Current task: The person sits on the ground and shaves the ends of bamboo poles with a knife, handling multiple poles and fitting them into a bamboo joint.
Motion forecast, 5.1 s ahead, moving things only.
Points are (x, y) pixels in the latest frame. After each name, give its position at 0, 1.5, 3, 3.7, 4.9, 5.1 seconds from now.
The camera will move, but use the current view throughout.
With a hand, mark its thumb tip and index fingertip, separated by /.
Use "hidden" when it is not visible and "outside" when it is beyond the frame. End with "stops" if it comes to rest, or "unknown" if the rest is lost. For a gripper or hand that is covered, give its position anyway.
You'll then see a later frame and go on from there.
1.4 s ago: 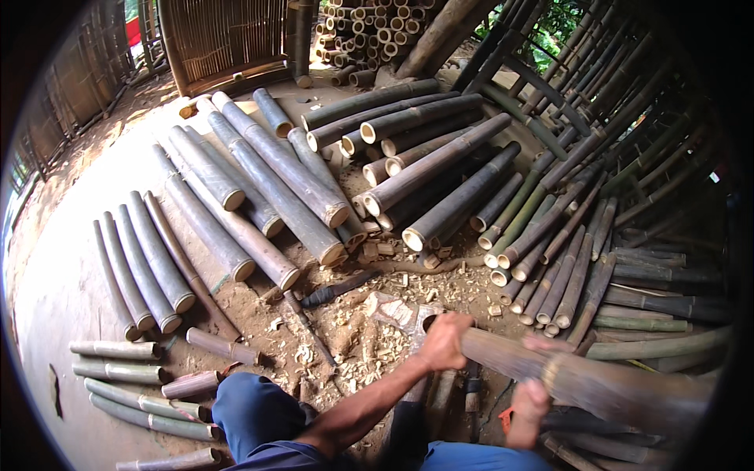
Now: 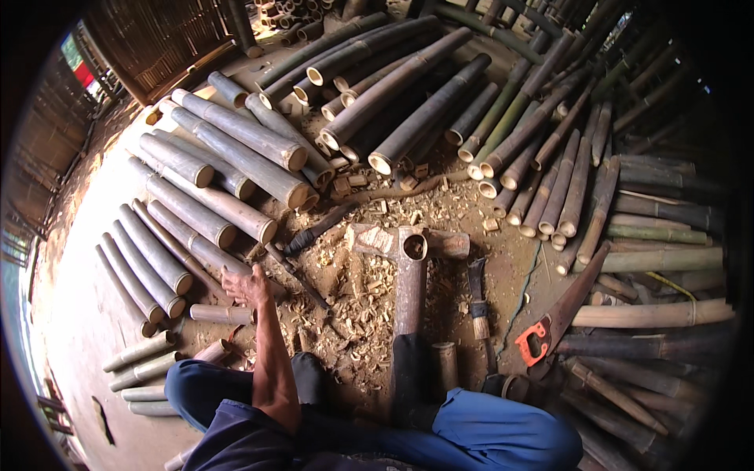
brown bamboo tube with a joint hole: (410, 288) (407, 282) (392, 273) stops
dark-handled shaving knife: (490, 363) (490, 363) (456, 302) (470, 339) (475, 331) (484, 333)
pale green bamboo pole: (146, 393) (146, 393) (146, 393) (146, 393) (163, 403) (163, 404)
left hand: (258, 267)/(225, 268) (417, 311)/(404, 308) (381, 360)/(396, 317) (175, 427)/(167, 428) (189, 375)/(184, 392) (175, 382)/(179, 377)
right hand: (447, 379)/(469, 359) (463, 419)/(486, 395) (447, 298)/(435, 288) (450, 374)/(445, 367) (455, 363)/(455, 359) (462, 363)/(462, 360)

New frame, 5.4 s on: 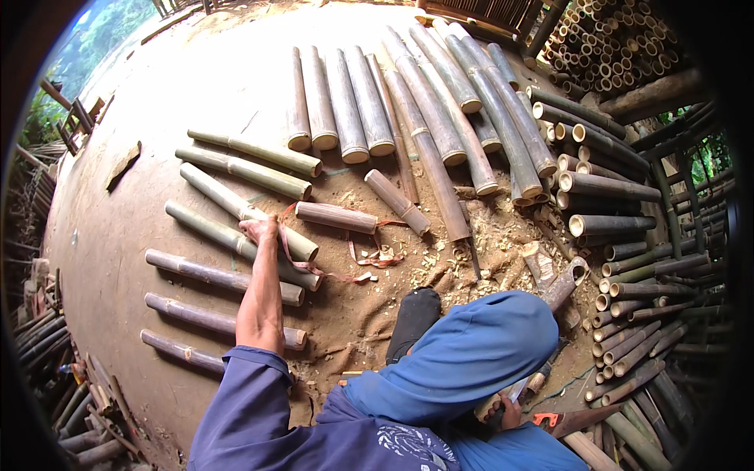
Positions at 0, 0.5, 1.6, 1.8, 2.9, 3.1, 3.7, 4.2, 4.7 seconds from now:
dark-handled shaving knife: (517, 391) (512, 401) (528, 383) (542, 370) (630, 331) (625, 345) (586, 355) (606, 365) (599, 371)
pale green bamboo pole: (247, 212) (215, 204) stops
olive green bamboo pole: (244, 171) (251, 168) (472, 130) (560, 167) (652, 311) (644, 327) (608, 321) (618, 331) (619, 337)
left hand: (276, 216)/(245, 222) (314, 166)/(295, 166) (442, 130)/(445, 130) (524, 138)/(519, 140) (521, 406)/(540, 395) (543, 419)/(548, 400) (520, 431)/(507, 428) stops
right hand: (504, 395)/(501, 393) (501, 406)/(498, 404) (509, 399)/(509, 394) (526, 373)/(525, 365) (607, 337)/(591, 324) (602, 350)/(591, 332) (555, 368)/(548, 356) (553, 388)/(577, 376) (551, 393)/(565, 378)

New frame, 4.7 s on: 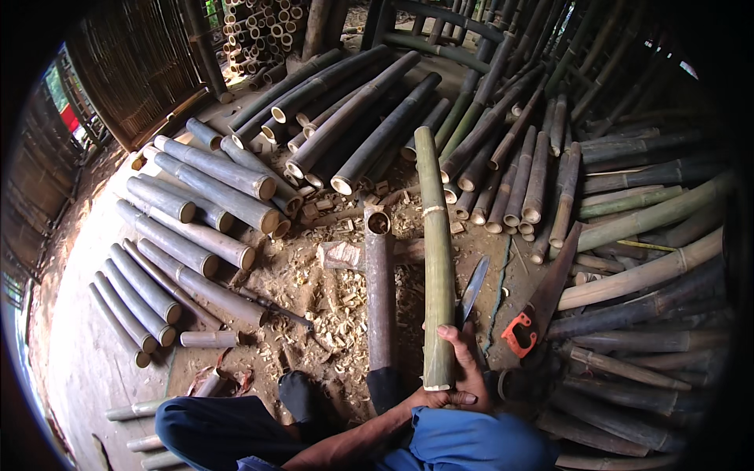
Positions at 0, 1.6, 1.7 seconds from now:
dark-handled shaving knife: (472, 292) (439, 325) (434, 329)
olive green bamboo pole: (438, 257) (364, 227) (370, 230)
left hand: (473, 398)/(465, 396) (389, 265)/(364, 237) (392, 265)/(368, 237)
right hand: (445, 360)/(443, 335) (429, 343)/(420, 340) (423, 347)/(415, 344)

